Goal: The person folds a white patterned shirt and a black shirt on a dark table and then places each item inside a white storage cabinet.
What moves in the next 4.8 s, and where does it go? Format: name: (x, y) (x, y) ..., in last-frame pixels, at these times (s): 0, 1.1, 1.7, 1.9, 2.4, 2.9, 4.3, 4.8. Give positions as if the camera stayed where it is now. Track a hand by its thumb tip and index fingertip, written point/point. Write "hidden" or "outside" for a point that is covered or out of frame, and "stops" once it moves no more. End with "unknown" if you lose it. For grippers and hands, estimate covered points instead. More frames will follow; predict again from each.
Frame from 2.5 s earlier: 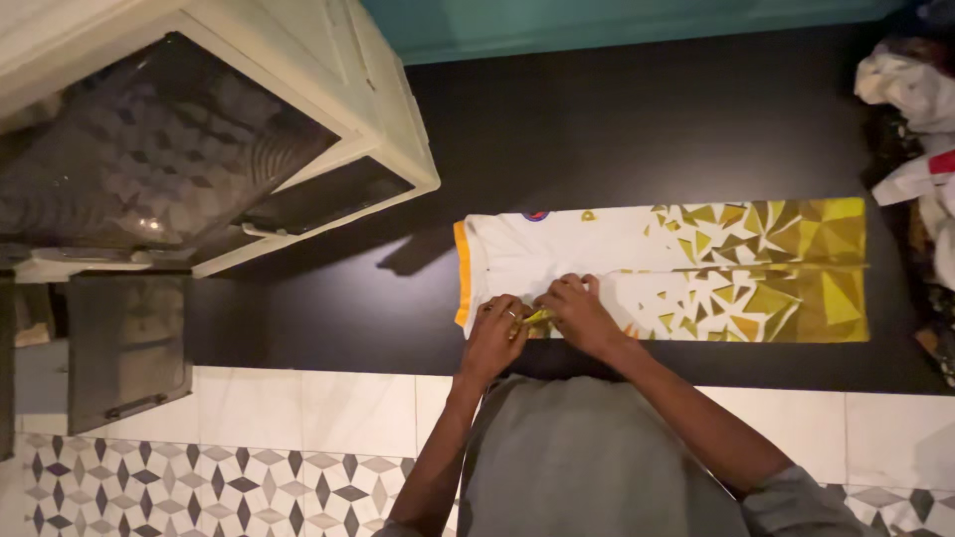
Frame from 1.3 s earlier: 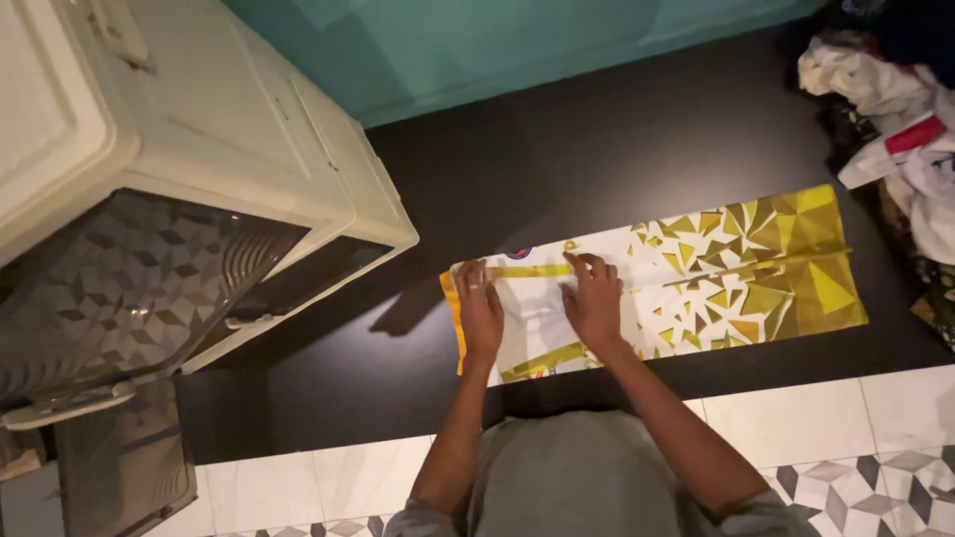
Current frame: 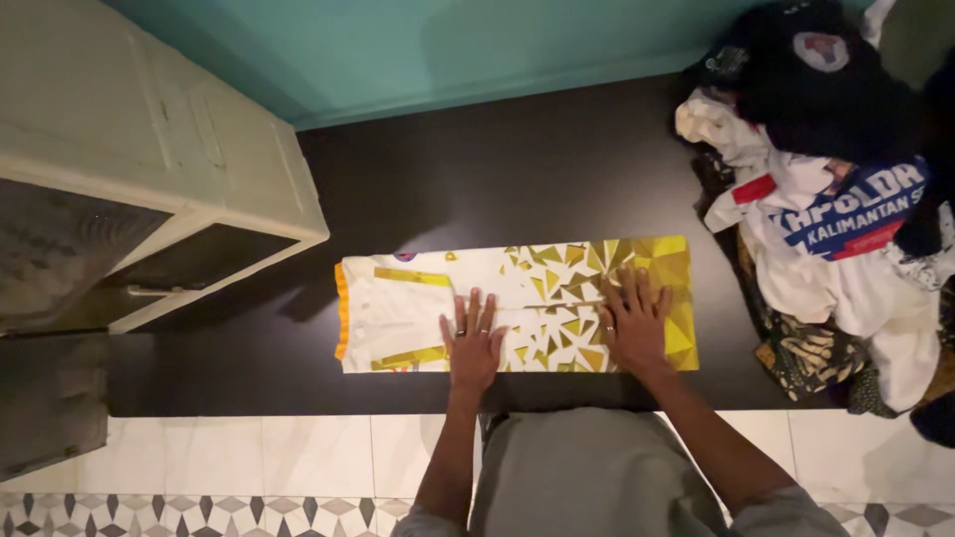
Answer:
white patterned shirt with orange collar: (518, 306) (512, 301) (524, 302) (526, 301) (524, 300) (507, 300) (495, 301) (497, 300)
left hand: (502, 328)/(490, 297) (689, 263)/(676, 223) (666, 258)/(676, 245) (676, 270)/(675, 246) (695, 260)/(690, 240) (649, 249)/(650, 235) (498, 281)/(497, 242) (491, 285)/(489, 247)
right hand: (602, 310)/(605, 276) (677, 335)/(687, 301) (671, 304)/(717, 258) (663, 284)/(710, 238) (677, 323)/(694, 315) (649, 368)/(665, 347) (509, 363)/(509, 338) (493, 360)/(504, 340)

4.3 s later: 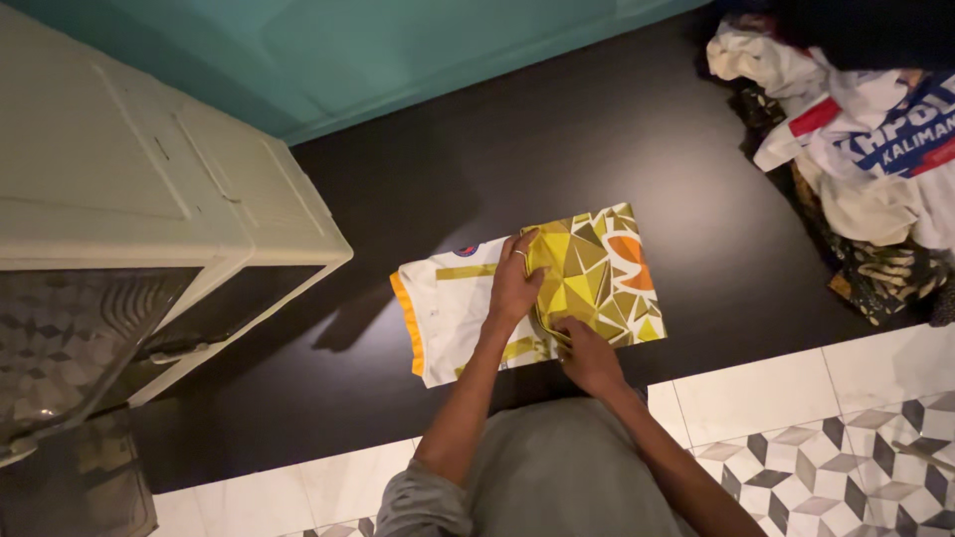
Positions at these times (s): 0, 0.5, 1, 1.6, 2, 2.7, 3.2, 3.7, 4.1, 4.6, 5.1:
white patterned shirt with orange collar: (540, 291) (542, 290) (521, 292) (524, 294) (519, 300) (577, 301) (539, 282) stops
left hand: (542, 270)/(535, 230) (534, 275)/(526, 236) (622, 262)/(642, 229) (611, 245)/(646, 222) (621, 254)/(625, 244) (650, 251)/(643, 240) (504, 254)/(503, 242) (491, 255)/(490, 243) (516, 278)/(507, 255) (531, 263)/(512, 228) (532, 272)/(513, 235)
right hand: (563, 351)/(559, 326) (548, 351)/(556, 329) (586, 304)/(614, 271) (634, 325)/(646, 287) (627, 323)/(633, 311) (632, 341)/(645, 331) (535, 343)/(528, 321) (516, 351)/(515, 328) (536, 306)/(538, 292) (551, 264)/(558, 228) (561, 264)/(567, 232)

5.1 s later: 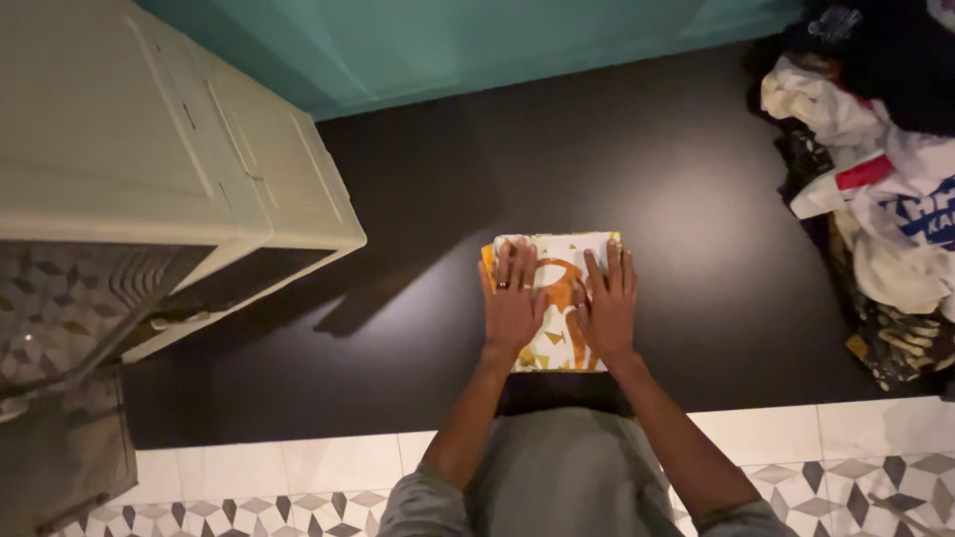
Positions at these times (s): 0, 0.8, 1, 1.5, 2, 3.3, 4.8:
white patterned shirt with orange collar: (557, 301) (551, 310) (548, 313) (560, 329) (588, 319) (627, 295) (613, 299)
left hand: (545, 288)/(530, 247) (597, 348)/(591, 332) (587, 348)/(582, 340) (532, 356)/(496, 355) (596, 321)/(563, 300) (569, 285)/(548, 284) (564, 313)/(549, 314)
right hand: (577, 286)/(588, 253) (583, 267)/(589, 238) (590, 280)/(595, 259) (594, 302)/(608, 288) (625, 288)/(629, 281) (658, 237)/(669, 225) (660, 286)/(670, 281)

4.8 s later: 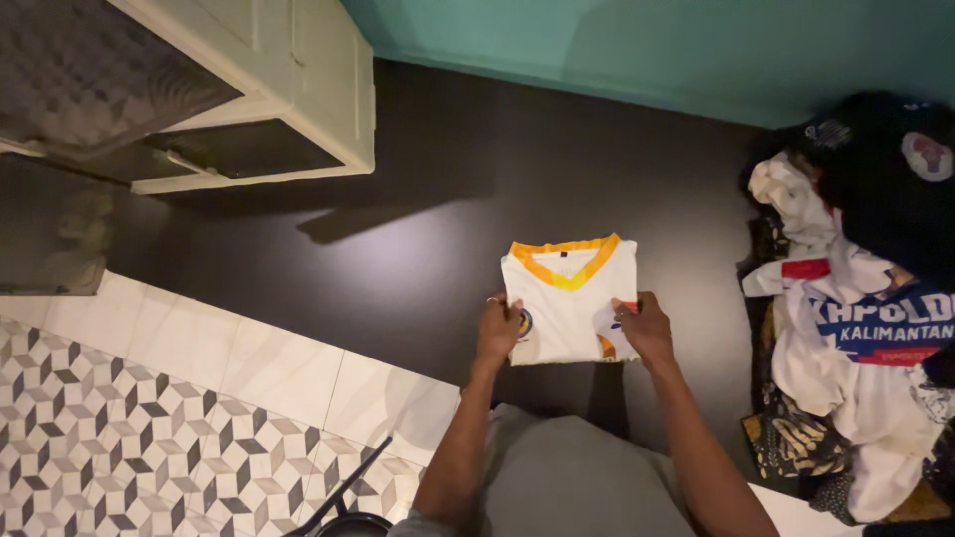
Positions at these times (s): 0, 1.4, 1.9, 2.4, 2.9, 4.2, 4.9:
white patterned shirt with orange collar: (570, 303) (439, 279) (417, 298) (394, 309) (290, 312) (212, 349) outside
left hand: (521, 300)/(508, 297) (397, 302)/(402, 280) (378, 307)/(388, 295) (356, 317)/(346, 292) (257, 326)/(249, 285) (201, 367)/(181, 330) outside
right hand: (616, 305)/(629, 306) (487, 310)/(487, 296) (458, 309)/(457, 309) (423, 315)/(436, 308) (333, 315)/(350, 275) (263, 356)/(260, 321) outside

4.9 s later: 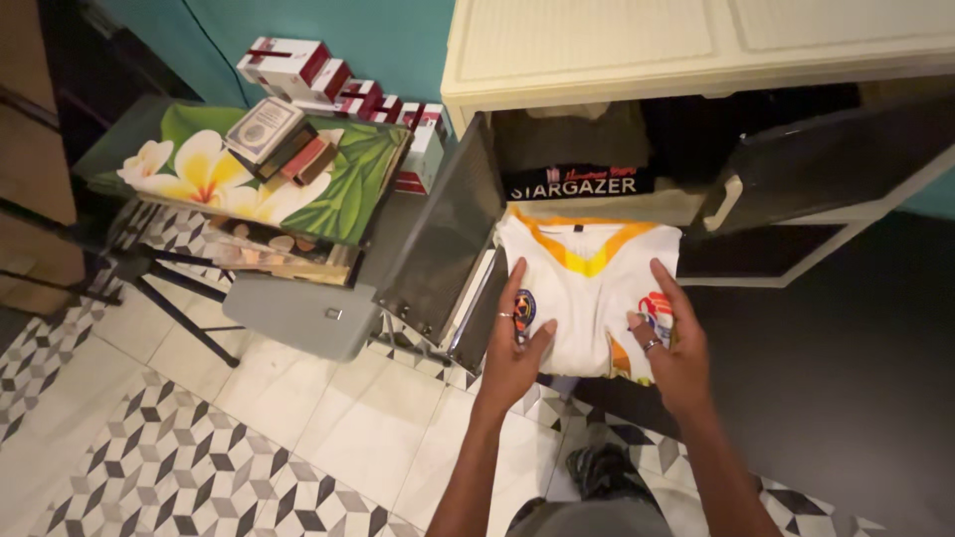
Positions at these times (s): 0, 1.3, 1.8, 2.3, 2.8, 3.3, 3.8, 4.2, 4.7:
white patterned shirt with orange collar: (588, 295) outside outside outside outside outside outside stops
left hand: (553, 326)/(521, 265) outside outside outside outside outside outside (552, 43)/outside (538, 127)/(519, 74)
right hand: (629, 320)/(654, 264) outside outside outside outside outside outside (565, 12)/outside (569, 159)/(568, 117)

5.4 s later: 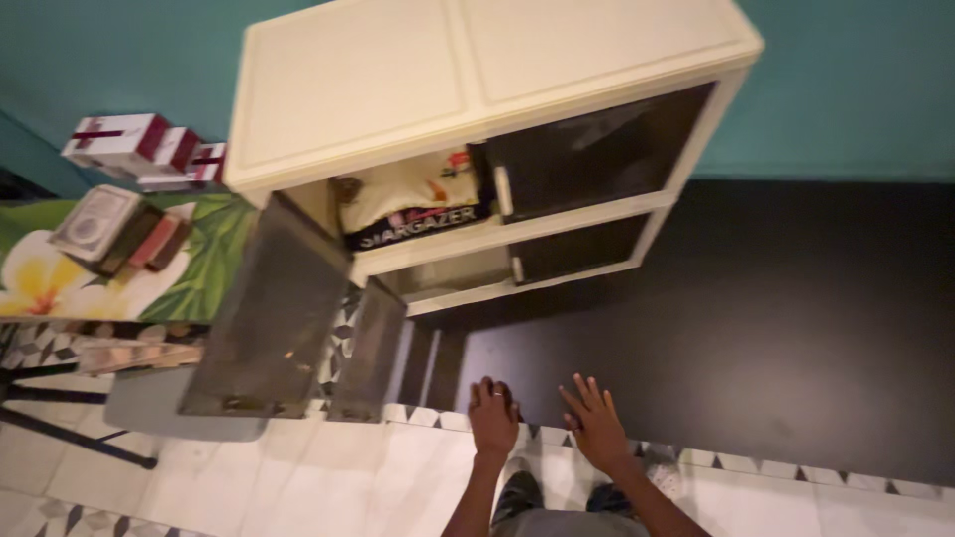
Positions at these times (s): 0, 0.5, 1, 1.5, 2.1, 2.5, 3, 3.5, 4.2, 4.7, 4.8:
black shirt with round badge: hidden outside outside outside outside outside outside outside (928, 211) (819, 231) (816, 236)
left hand: (513, 403)/(502, 384) (608, 372)/(608, 349) (663, 356)/(661, 325) (670, 327)/(666, 296) (776, 311)/(765, 282) (855, 335)/(823, 297) (863, 327)/(825, 287) outside outside (814, 179)/(796, 178) (798, 183)/(777, 181)
right hand: (567, 415)/(562, 387) (706, 367)/(712, 338) (724, 359)/(732, 328) (741, 337)/(733, 316) (885, 325)/(899, 300) outside outside outside outside outside outside

